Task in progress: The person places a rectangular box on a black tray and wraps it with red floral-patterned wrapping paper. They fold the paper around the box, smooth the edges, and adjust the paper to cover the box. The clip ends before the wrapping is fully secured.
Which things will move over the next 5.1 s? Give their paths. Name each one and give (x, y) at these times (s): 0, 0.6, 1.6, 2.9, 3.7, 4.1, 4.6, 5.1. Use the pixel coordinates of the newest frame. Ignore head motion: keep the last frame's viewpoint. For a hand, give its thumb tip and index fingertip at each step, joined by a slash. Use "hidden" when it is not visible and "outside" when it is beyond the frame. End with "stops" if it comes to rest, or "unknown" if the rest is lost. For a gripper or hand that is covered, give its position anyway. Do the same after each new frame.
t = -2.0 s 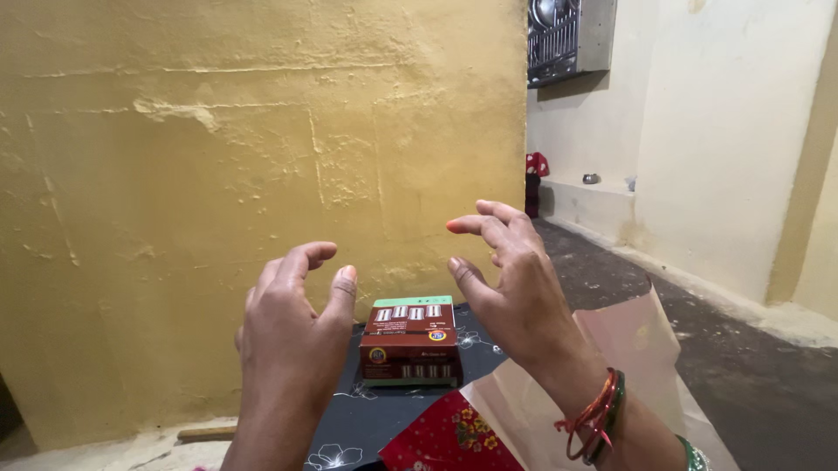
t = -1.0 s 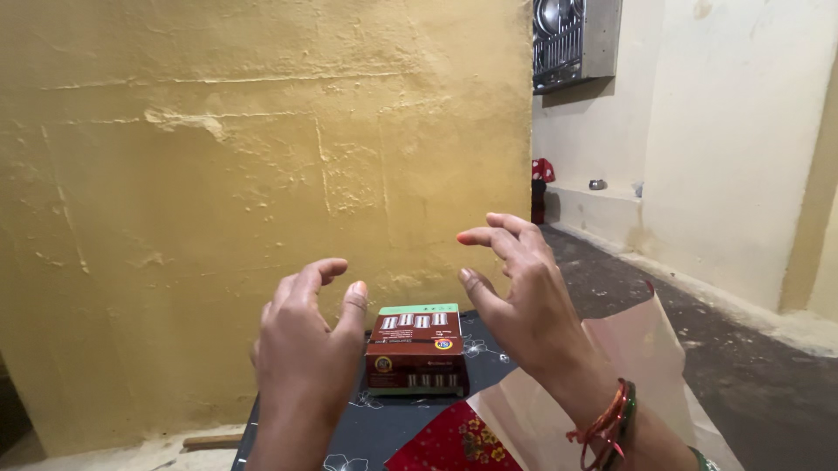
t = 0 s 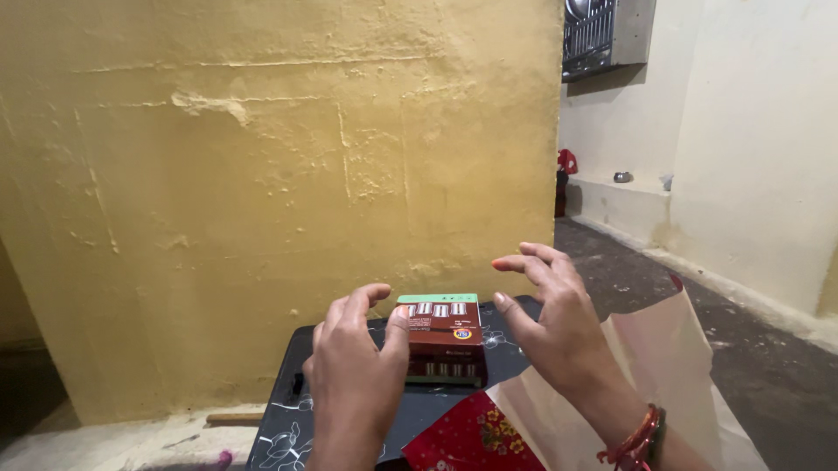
left hand: (399, 311)/(378, 287) (398, 330)/(380, 312) (407, 342)/(390, 320) (418, 359)/(401, 336) (416, 367)/(400, 347) (408, 346)/(390, 323) (411, 317)/(396, 298) (413, 307)/(397, 287)
right hand: (501, 298)/(501, 264) (505, 311)/(505, 277) (492, 330)/(492, 301) (496, 338)/(494, 313) (497, 341)/(496, 316) (501, 341)/(499, 313) (502, 323)/(502, 296) (504, 311)/(505, 284)

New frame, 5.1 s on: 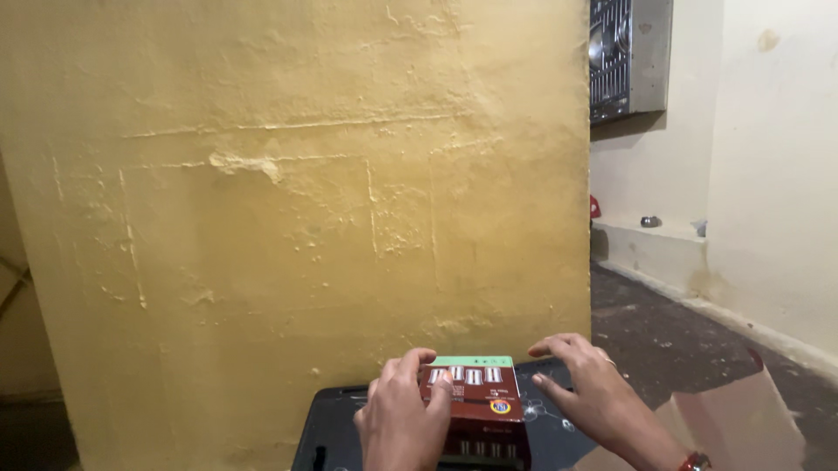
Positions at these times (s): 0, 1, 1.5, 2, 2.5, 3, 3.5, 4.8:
red floral wrapping paper with white back: (707, 438) (707, 438) (707, 438) (707, 438) outside outside outside outside
left hand: (444, 376)/(426, 354) (453, 433)/(437, 417) (453, 450)/(436, 434) (458, 465)/(439, 446) outside/(445, 458) outside/(449, 457) outside/(462, 443) (452, 423)/(450, 398)
right hand: (537, 380)/(536, 350) (543, 434)/(536, 402) (541, 446)/(535, 414) (550, 456)/(542, 425) (569, 469)/(558, 458) (575, 450)/(562, 458) (572, 430)/(564, 434) (586, 384)/(566, 374)

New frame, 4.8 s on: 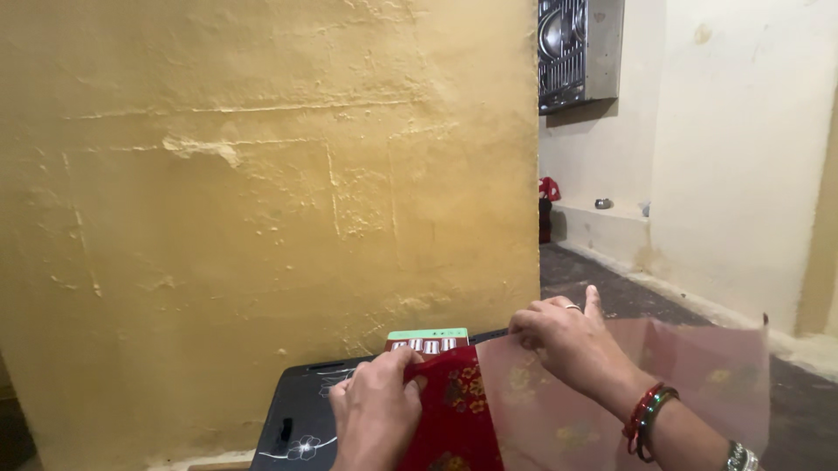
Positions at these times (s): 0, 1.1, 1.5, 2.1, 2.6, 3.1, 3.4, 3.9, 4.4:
red floral wrapping paper with white back: (570, 406) (563, 394) (569, 386) (545, 358) (527, 335) (509, 317) (506, 304) (504, 288) (502, 302)
left hand: (417, 379)/(415, 357) (393, 328)/(385, 320) (380, 312)/(376, 299) (339, 273)/(350, 272) (302, 240)/(311, 230) (285, 225)/(299, 213) (276, 206)/(285, 195) (257, 159)/(258, 147) (258, 168)/(260, 158)
right hand: (534, 340)/(517, 333) (550, 317)/(536, 309) (556, 298)/(547, 296) (553, 263)/(533, 267) (551, 226)/(530, 227) (552, 205)/(532, 203) (548, 196)/(525, 190) (547, 149)/(527, 144) (543, 152)/(529, 151)

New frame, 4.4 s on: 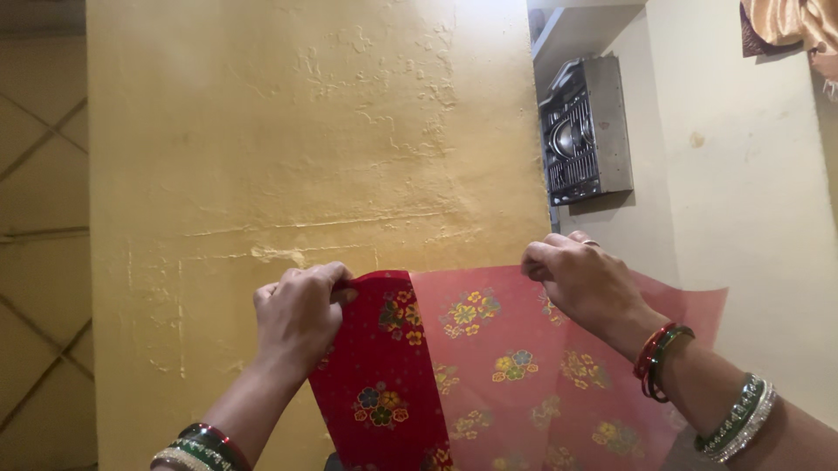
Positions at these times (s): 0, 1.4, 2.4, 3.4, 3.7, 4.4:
red floral wrapping paper with white back: (511, 375) (512, 411) (513, 415) (508, 407) (506, 404) (509, 398)
left hand: (349, 289)/(350, 282) (342, 324)/(343, 317) (328, 333)/(336, 316) (323, 350)/(330, 309) (327, 356)/(329, 308) (347, 359)/(344, 341)
right hand: (541, 271)/(533, 271) (538, 301)/(525, 298) (532, 305)/(528, 304) (529, 317)/(514, 280) (522, 324)/(506, 278) (528, 338)/(508, 304)

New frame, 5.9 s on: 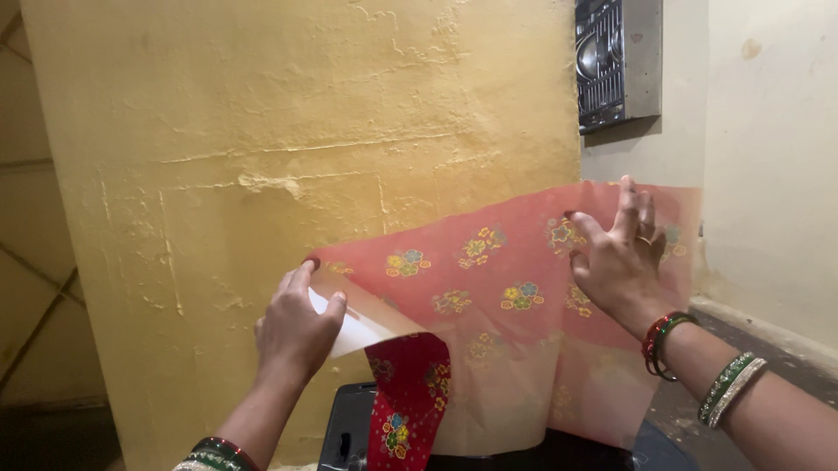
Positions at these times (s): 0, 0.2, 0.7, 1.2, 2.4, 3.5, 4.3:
left hand: (339, 296)/(308, 262) (344, 308)/(310, 249) (329, 326)/(326, 264) (323, 322)/(294, 268) (331, 326)/(278, 291) (374, 356)/(301, 316) (409, 398)/(349, 342)
right hand: (578, 258)/(575, 217) (569, 268)/(565, 226) (557, 282)/(550, 240) (555, 293)/(547, 254) (542, 319)/(535, 278) (537, 344)/(527, 304) (530, 360)/(520, 322)

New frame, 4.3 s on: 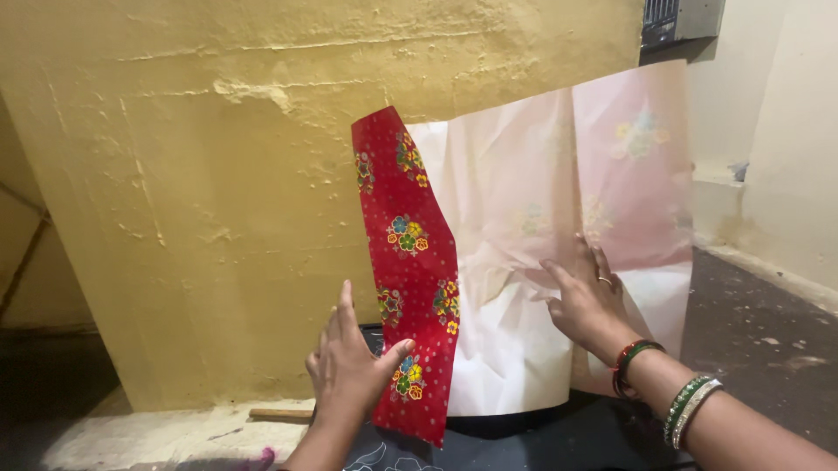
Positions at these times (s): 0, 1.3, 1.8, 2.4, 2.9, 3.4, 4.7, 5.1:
red floral wrapping paper with white back: (524, 262) (492, 310) (496, 313) (504, 314) (497, 313) (503, 311) (508, 315) (510, 315)
left hand: (412, 345)/(341, 279) (424, 381)/(361, 338) (444, 391)/(379, 341) (441, 387)/(382, 349) (411, 381)/(400, 384) (382, 409)/(391, 401) outside/(407, 413) outside/(407, 414)
right hand: (555, 306)/(545, 262) (536, 343)/(539, 317) (537, 352)/(546, 328) (540, 356)/(551, 327) (544, 366)/(559, 333) (542, 403)/(553, 347) (589, 441)/(524, 401) (593, 448)/(522, 403)

